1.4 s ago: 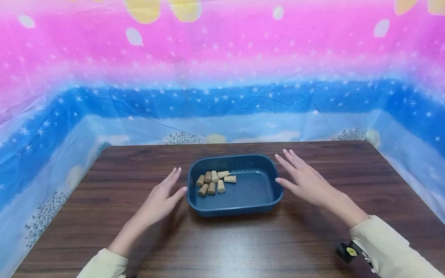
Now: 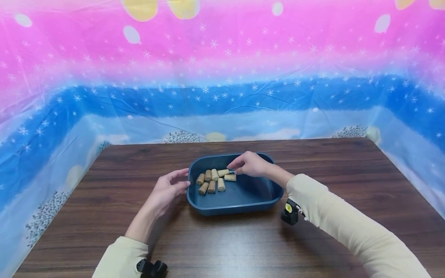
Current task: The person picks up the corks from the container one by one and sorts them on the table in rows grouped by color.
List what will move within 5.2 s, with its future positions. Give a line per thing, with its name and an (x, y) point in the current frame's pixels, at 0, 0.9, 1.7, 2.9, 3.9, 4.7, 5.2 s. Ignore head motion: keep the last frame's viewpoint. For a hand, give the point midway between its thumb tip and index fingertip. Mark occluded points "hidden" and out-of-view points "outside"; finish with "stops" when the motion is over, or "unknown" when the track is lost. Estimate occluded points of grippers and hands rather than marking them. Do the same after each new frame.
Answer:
light tan cork: (230, 178) (227, 182) (226, 173) (254, 148) (278, 161) (280, 166) (280, 166)
right hand: (228, 169) (220, 179) (220, 172) (247, 146) (271, 158) (273, 164) (273, 163)

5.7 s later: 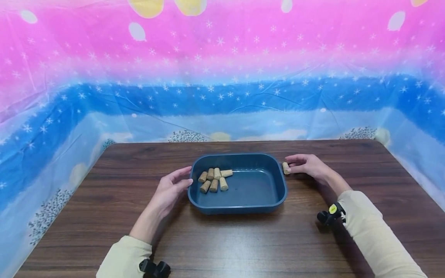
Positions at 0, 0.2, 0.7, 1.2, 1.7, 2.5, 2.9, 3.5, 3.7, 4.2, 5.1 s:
right hand: (279, 162) (281, 159) (278, 149) (252, 153) (228, 164) (219, 169) (218, 171) (222, 172) (222, 172) (223, 171) (227, 164)

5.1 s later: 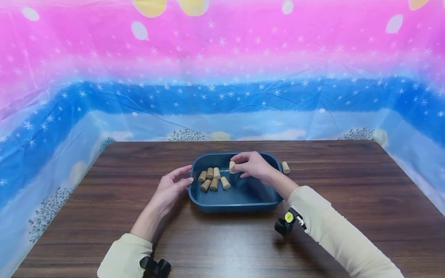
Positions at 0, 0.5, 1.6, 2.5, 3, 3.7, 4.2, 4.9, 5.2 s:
light tan cork: (232, 167) (236, 166) (275, 155) (296, 161) (297, 165) stops
right hand: (228, 163) (231, 162) (268, 152) (288, 157) (290, 162) (290, 164) (289, 164) (291, 160) (288, 152)

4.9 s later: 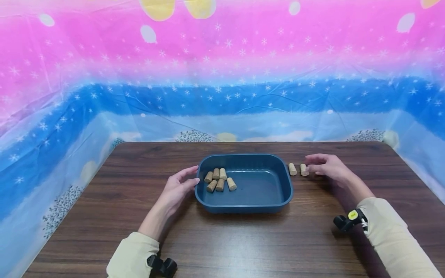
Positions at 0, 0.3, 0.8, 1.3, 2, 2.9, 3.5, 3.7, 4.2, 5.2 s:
light tan cork: (232, 184) (232, 184) (232, 184) (232, 184) (232, 184) (230, 184) (231, 184) (233, 182) (233, 175) (257, 162)
right hand: (298, 161) (295, 153) (276, 151) (251, 160) (230, 173) (224, 181) (225, 182) (226, 180) (227, 173) (250, 160)

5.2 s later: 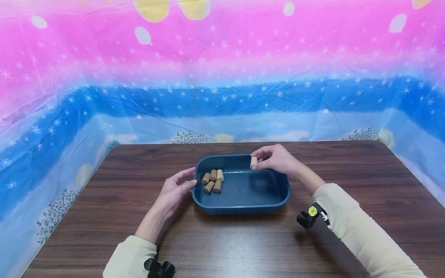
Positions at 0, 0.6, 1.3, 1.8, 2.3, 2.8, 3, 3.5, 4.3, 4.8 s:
light tan cork: (254, 162) (264, 159) (276, 157) (289, 156) (301, 160) (309, 164) (310, 166) stops
right hand: (247, 161) (256, 157) (268, 155) (280, 154) (292, 157) (300, 160) (301, 163) (303, 166) stops

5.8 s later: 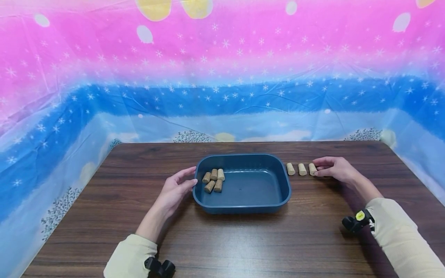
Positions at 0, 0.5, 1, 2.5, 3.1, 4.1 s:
right hand: (304, 166) (307, 158) (284, 149) (220, 166) (216, 172) (217, 172)

